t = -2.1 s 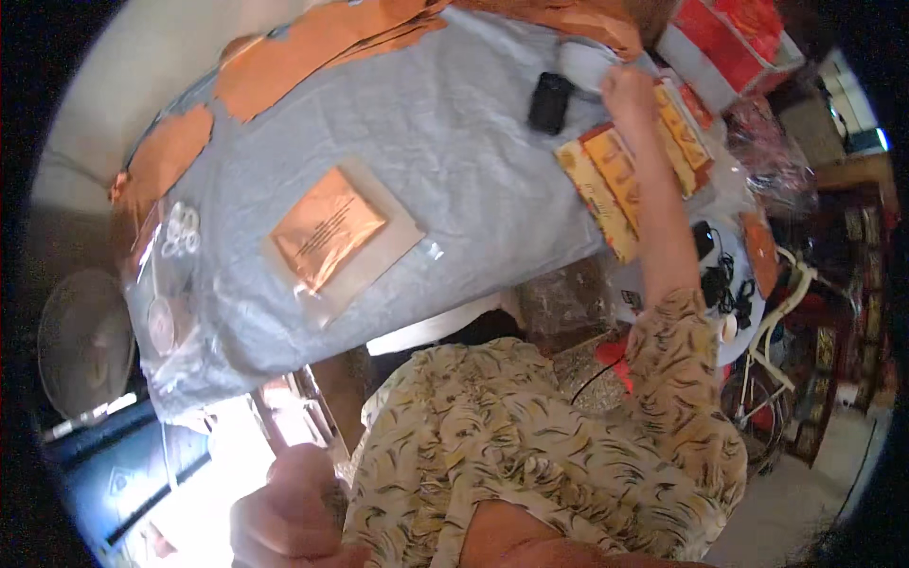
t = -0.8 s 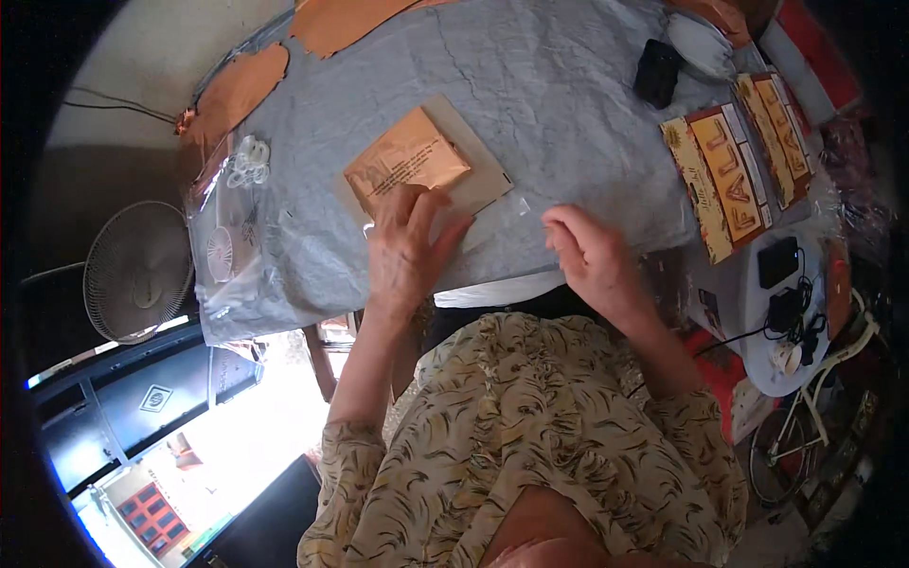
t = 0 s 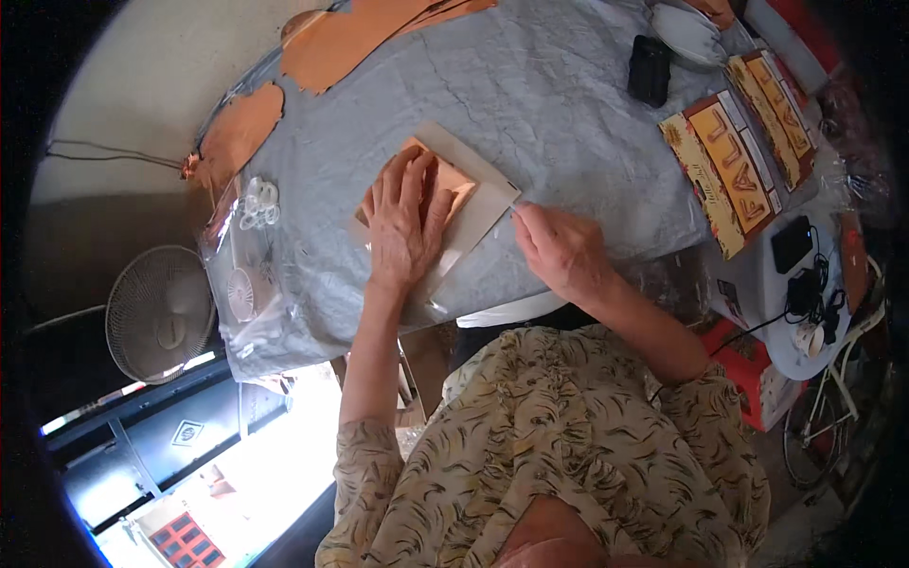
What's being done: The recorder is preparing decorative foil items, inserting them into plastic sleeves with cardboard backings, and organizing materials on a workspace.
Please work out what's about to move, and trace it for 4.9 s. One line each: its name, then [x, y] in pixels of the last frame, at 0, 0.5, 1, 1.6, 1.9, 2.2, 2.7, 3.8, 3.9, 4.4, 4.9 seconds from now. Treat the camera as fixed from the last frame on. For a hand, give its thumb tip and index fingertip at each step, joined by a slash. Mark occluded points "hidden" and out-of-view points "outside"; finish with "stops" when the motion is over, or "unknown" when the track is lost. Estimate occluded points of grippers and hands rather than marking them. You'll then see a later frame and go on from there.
clear plastic sleeve with folded copper foil and cardboard backing: [433, 202] [436, 193] [434, 193] [433, 191] [431, 195] [430, 193] [435, 194] [438, 199] [444, 203] [433, 213] [435, 176]
thin translucent straw: [514, 207] [511, 203] [505, 192] [497, 190] [497, 185] [492, 183] [498, 185] [479, 176] hidden hidden hidden
left hand: [450, 193]/[430, 157] [449, 195]/[433, 165] [449, 197]/[436, 171] [449, 198]/[443, 177] [453, 200]/[450, 180] [454, 197]/[449, 177] [457, 196]/[456, 175] [433, 170]/[424, 144] [423, 171]/[412, 151] [397, 187]/[381, 190] [371, 223]/[379, 196]
right hand: [519, 222]/[523, 218] [521, 217]/[520, 206] [516, 216]/[512, 198] [521, 216]/[507, 193] [523, 208]/[508, 187] [520, 206]/[502, 187] [525, 198]/[520, 185] [496, 224]/[500, 215] [498, 222]/[501, 214] [691, 35]/[691, 27] [492, 134]/[484, 127]

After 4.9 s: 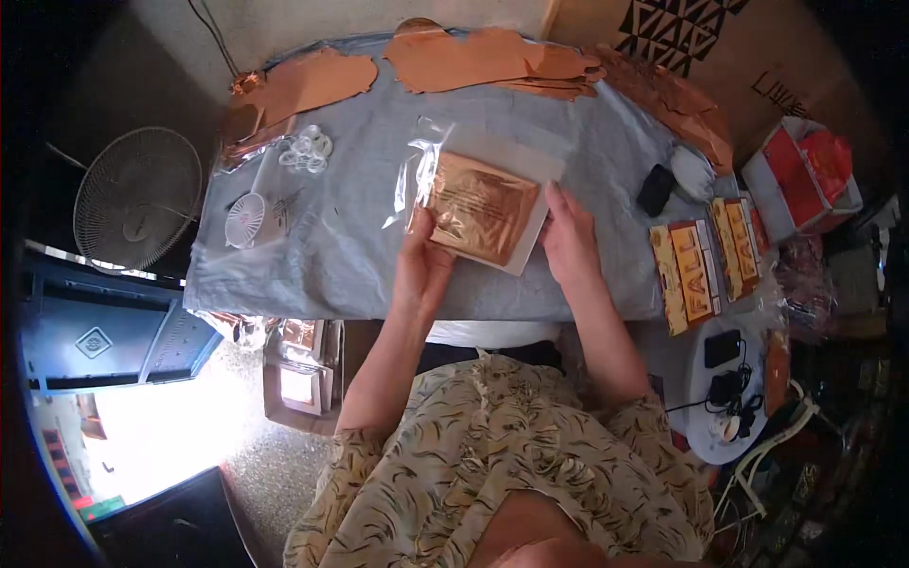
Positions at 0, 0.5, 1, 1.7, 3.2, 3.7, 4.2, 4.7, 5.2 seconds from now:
clear plastic sleeve with folded copper foil and cardboard backing: [486, 202] [507, 225] [495, 253] [501, 289] [484, 238] [484, 238] [484, 238] [484, 238] [477, 242]
left hand: [423, 211]/[436, 194] [427, 222]/[440, 205] [426, 197]/[447, 186] [466, 226]/[489, 217] [436, 223]/[437, 194] [463, 244]/[470, 207] [466, 247]/[473, 208] [425, 202]/[425, 169] [422, 194]/[416, 171]
right hand: [548, 190]/[536, 184] [567, 190]/[556, 185] [554, 208]/[540, 203] [510, 225]/[508, 206] [605, 346]/[612, 336] [582, 364]/[585, 353] [498, 241]/[518, 197] [549, 195]/[556, 165] [526, 196]/[525, 152]

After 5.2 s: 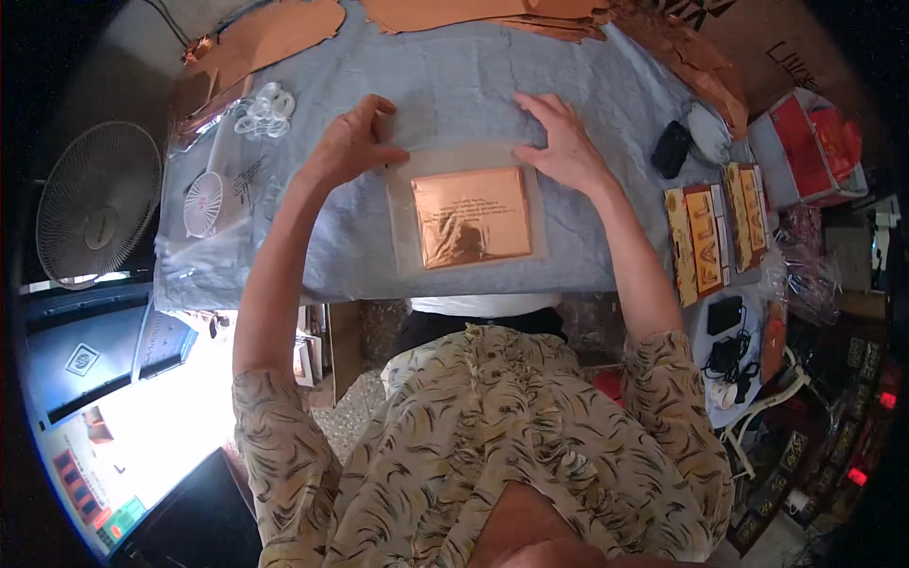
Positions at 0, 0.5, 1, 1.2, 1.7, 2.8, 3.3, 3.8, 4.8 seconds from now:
clear plastic sleeve with folded copper foil and cardboard backing: [467, 207] [464, 205] [461, 207] [459, 210] [469, 211] [356, 362] hidden hidden hidden
left hand: [397, 150]/[388, 124] [397, 161]/[394, 153] [384, 187]/[411, 159] [387, 191]/[414, 160] [397, 179]/[408, 154] [323, 392]/[335, 390] [282, 390]/[285, 386] [211, 257]/[193, 242] [669, 83]/[670, 79]
right hand: [521, 147]/[518, 96] [526, 150]/[517, 128] [540, 160]/[522, 144] [493, 181]/[484, 139] [505, 183]/[512, 142] [379, 306]/[368, 296] [455, 334]/[442, 323] [619, 250]/[611, 233] [734, 158]/[731, 152]

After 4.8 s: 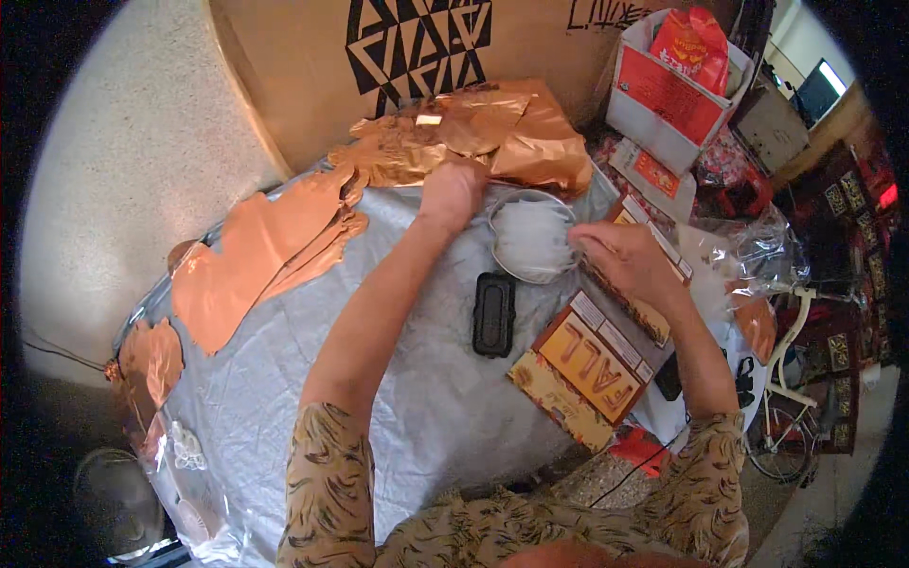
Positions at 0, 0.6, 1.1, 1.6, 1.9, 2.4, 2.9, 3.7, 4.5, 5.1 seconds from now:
copper foil letter A balloon: [476, 131] [458, 53] [294, 230] [323, 393] [303, 386] [303, 403] stops
copper foil letter L balloon: hidden hidden hidden hidden hidden [143, 382] [146, 379] [129, 371] [132, 368] [124, 373]
left hand: [479, 184]/[481, 174] [412, 8]/[410, 12] [300, 339]/[300, 326] [320, 480]/[324, 471] [280, 473]/[279, 464] [182, 382]/[180, 380] [186, 379]/[185, 376] [147, 380]/[130, 377] [162, 386]/[161, 386] [151, 377]/[140, 374]
right hand: [582, 245]/[576, 235] [518, 164]/[513, 136] [524, 165]/[517, 150] [377, 429]/[340, 401] [356, 438]/[327, 401] [260, 426]/[223, 398] [188, 368]/[165, 346] [150, 346]/[157, 339] [152, 336]/[156, 331] [147, 353]/[152, 341]

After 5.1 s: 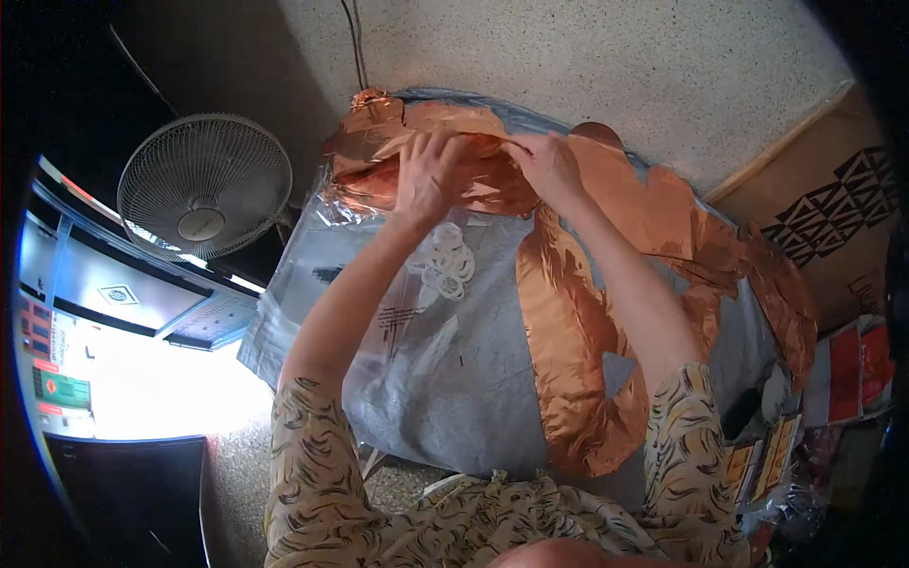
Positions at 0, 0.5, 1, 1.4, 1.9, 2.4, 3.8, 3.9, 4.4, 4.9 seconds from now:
copper foil letter L balloon: [433, 125] [427, 126] [698, 148] [663, 342] [647, 390] [641, 357] [622, 372] [626, 368] [625, 357] [632, 362]
copper foil letter F balloon: hidden hidden [656, 230] [656, 230] [656, 230] [656, 230] [656, 230] [656, 230] [656, 230] [645, 204]
left hand: [468, 166]/[463, 150] [431, 159]/[403, 143] [499, 143]/[510, 175] [589, 303]/[589, 281] [559, 373]/[556, 336] [600, 319]/[583, 301] [559, 396]/[557, 352] [559, 397]/[557, 352] [567, 368]/[573, 334] [674, 245]/[669, 241]
right hand: [497, 148]/[506, 147] [531, 100]/[533, 96] [813, 206]/[810, 183] [668, 415]/[668, 410] [590, 452]/[606, 412] [598, 394]/[627, 358] [610, 402]/[613, 370] [610, 403]/[614, 370] [608, 403]/[616, 368] [593, 414]/[615, 374]

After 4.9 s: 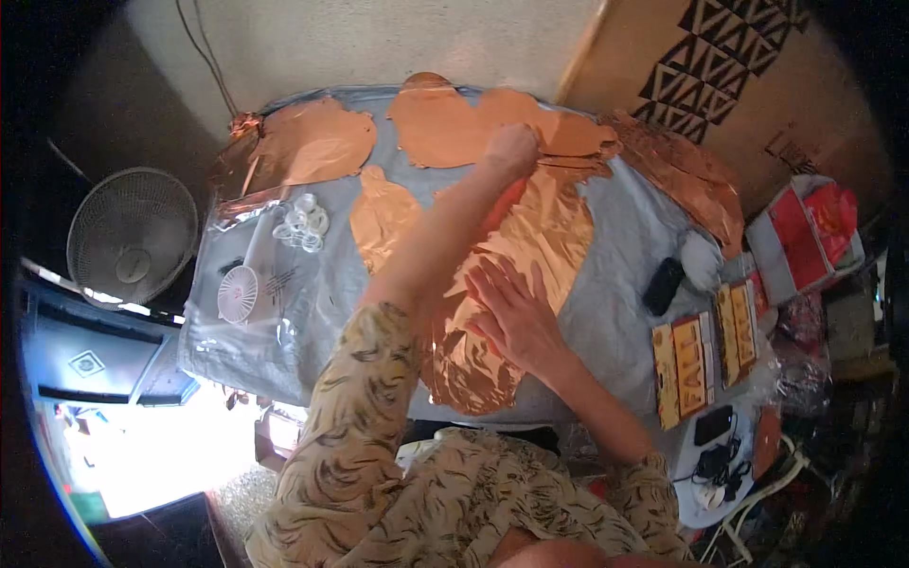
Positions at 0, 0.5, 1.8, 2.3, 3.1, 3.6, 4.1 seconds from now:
copper foil letter F balloon: [490, 125] [493, 124] [277, 79] [492, 10] [517, 287] [500, 305] [504, 294]
left hand: [533, 152]/[529, 151] [533, 140]/[522, 140] [236, 41]/[243, 47] [413, 27]/[421, 18] [456, 294]/[456, 268] [454, 303]/[457, 271] [454, 303]/[454, 270]
right hand: [478, 320]/[480, 272] [518, 314]/[518, 267] [506, 122]/[524, 108] [501, 68]/[529, 15] [540, 337]/[532, 304] [511, 382]/[495, 347] [499, 308]/[497, 268]

